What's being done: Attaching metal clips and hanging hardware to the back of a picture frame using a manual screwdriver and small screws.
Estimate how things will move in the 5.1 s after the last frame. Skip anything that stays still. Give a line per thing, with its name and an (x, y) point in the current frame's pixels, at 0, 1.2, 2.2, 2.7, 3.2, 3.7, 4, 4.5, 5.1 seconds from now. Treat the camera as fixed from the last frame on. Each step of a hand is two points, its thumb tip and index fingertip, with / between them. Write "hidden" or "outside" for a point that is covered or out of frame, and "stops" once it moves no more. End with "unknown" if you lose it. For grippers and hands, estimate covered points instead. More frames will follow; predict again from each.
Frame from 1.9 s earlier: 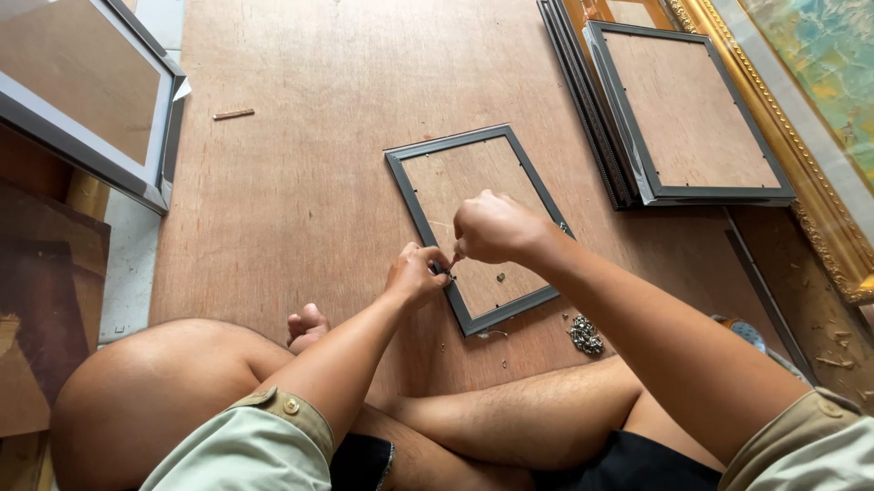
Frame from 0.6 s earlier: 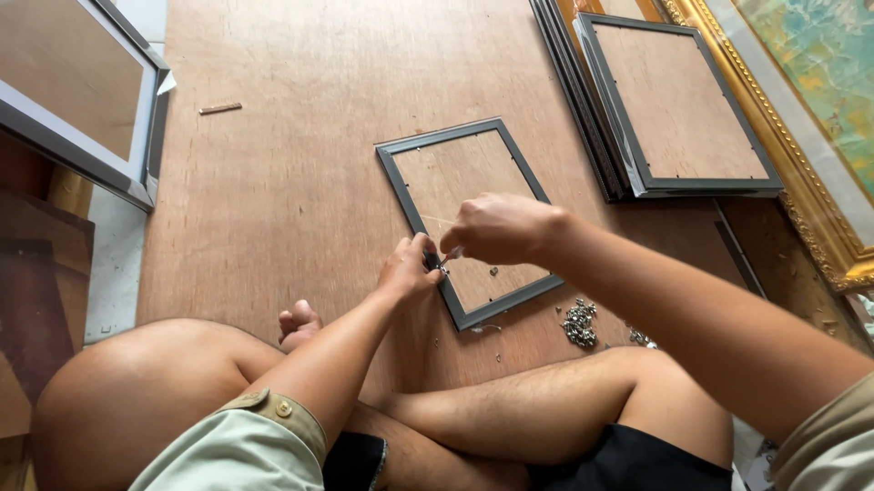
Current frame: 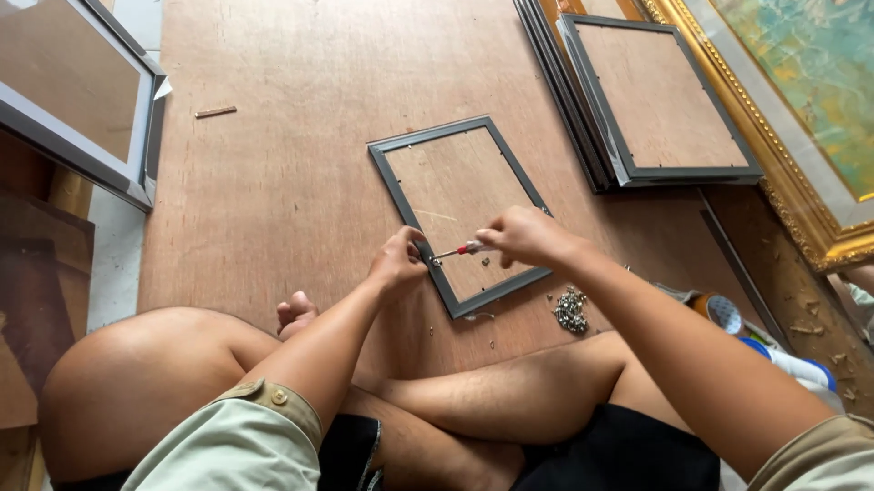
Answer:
dark gray picture frame with hangers: (463, 211) (474, 213) (484, 220) (483, 218) (485, 219) (487, 221) (489, 204) (538, 157) (520, 149)
screwdriver with clear and red handle: (474, 247) (445, 337) stops
left hand: (423, 265)/(424, 243) (470, 263)/(431, 246) (438, 274)/(422, 241) (439, 273)/(423, 240) (478, 278)/(436, 260) (456, 241)/(420, 260) (427, 222)/(392, 228) (397, 122)/(427, 127) (401, 91)/(405, 99)
right hand: (481, 240)/(484, 246) (529, 227)/(546, 209) (492, 282)/(488, 270) (548, 305)/(545, 305) (557, 244)/(570, 233) (550, 235)/(565, 233) (586, 207)/(586, 218) (644, 178)/(620, 151) (653, 156)/(634, 166)

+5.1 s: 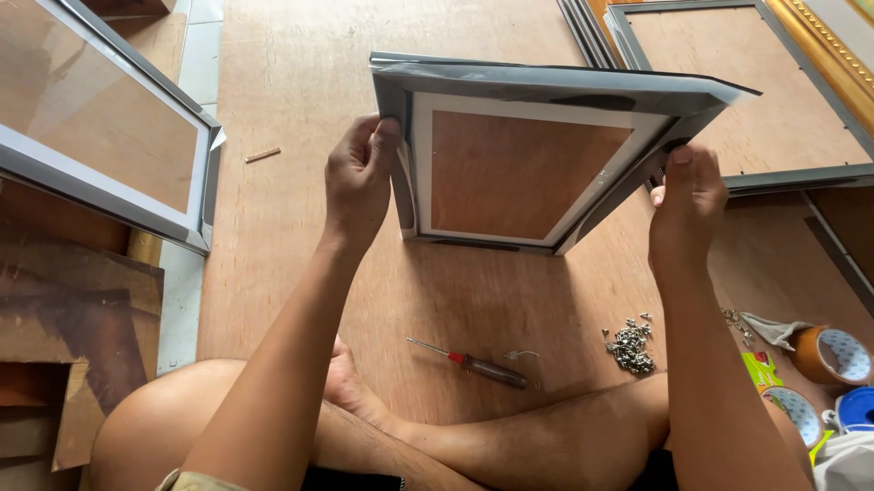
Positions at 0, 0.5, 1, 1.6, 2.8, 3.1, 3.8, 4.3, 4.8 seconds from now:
dark gray picture frame with hangers: (526, 164) (524, 133) (495, 181) (510, 132) (252, 45) (244, 69) (151, 77) (149, 103) (149, 103)
left hand: (391, 127)/(403, 131) (413, 162)/(418, 186) (392, 169)/(399, 189) (396, 133)/(394, 153) (207, 185)/(249, 192) (189, 201)/(216, 208) (193, 211)/(206, 214) (340, 203)/(333, 206) (511, 294)/(519, 290)
right hand: (684, 152)/(666, 164) (628, 188)/(593, 206) (589, 182)/(588, 198) (641, 128)/(599, 142) (166, 44)/(191, 70) (147, 73)/(177, 80) (6, 162)/(39, 83) (376, 189)/(391, 189) (730, 208)/(717, 203)

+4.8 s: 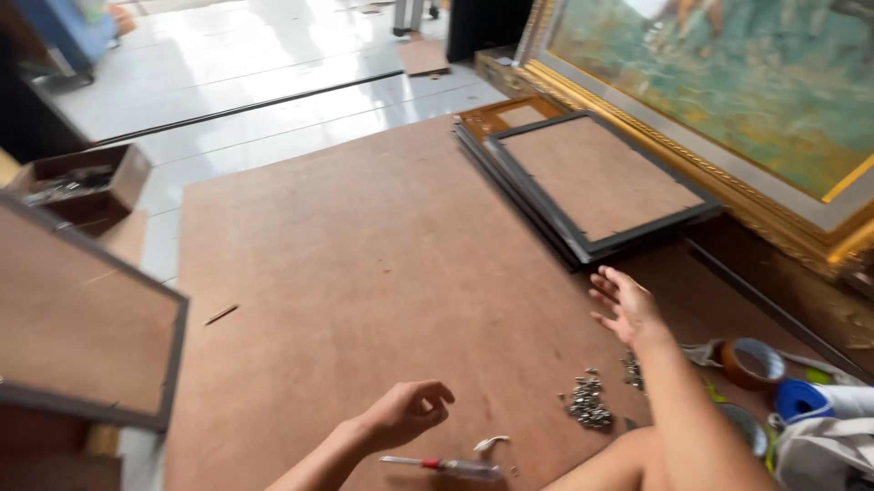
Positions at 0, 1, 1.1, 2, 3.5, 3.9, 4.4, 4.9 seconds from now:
dark gray picture frame with plywood backing: (599, 177) (592, 186) (598, 186) (452, 239) (427, 323) (427, 318) (415, 323) (414, 328)
left hand: (440, 414)/(448, 407) (591, 234)/(572, 241) (588, 231)/(574, 238) (368, 308)/(371, 307) (349, 379)/(319, 393) (357, 372)/(341, 385) (345, 366)/(328, 384) (339, 373)/(324, 389)
right hand: (612, 272)/(602, 270) (659, 238)/(659, 241) (653, 240)/(654, 248) (501, 303)/(508, 319) (499, 341)/(508, 336) (492, 322)/(499, 323) (500, 314)/(500, 324) (495, 327)/(501, 325)

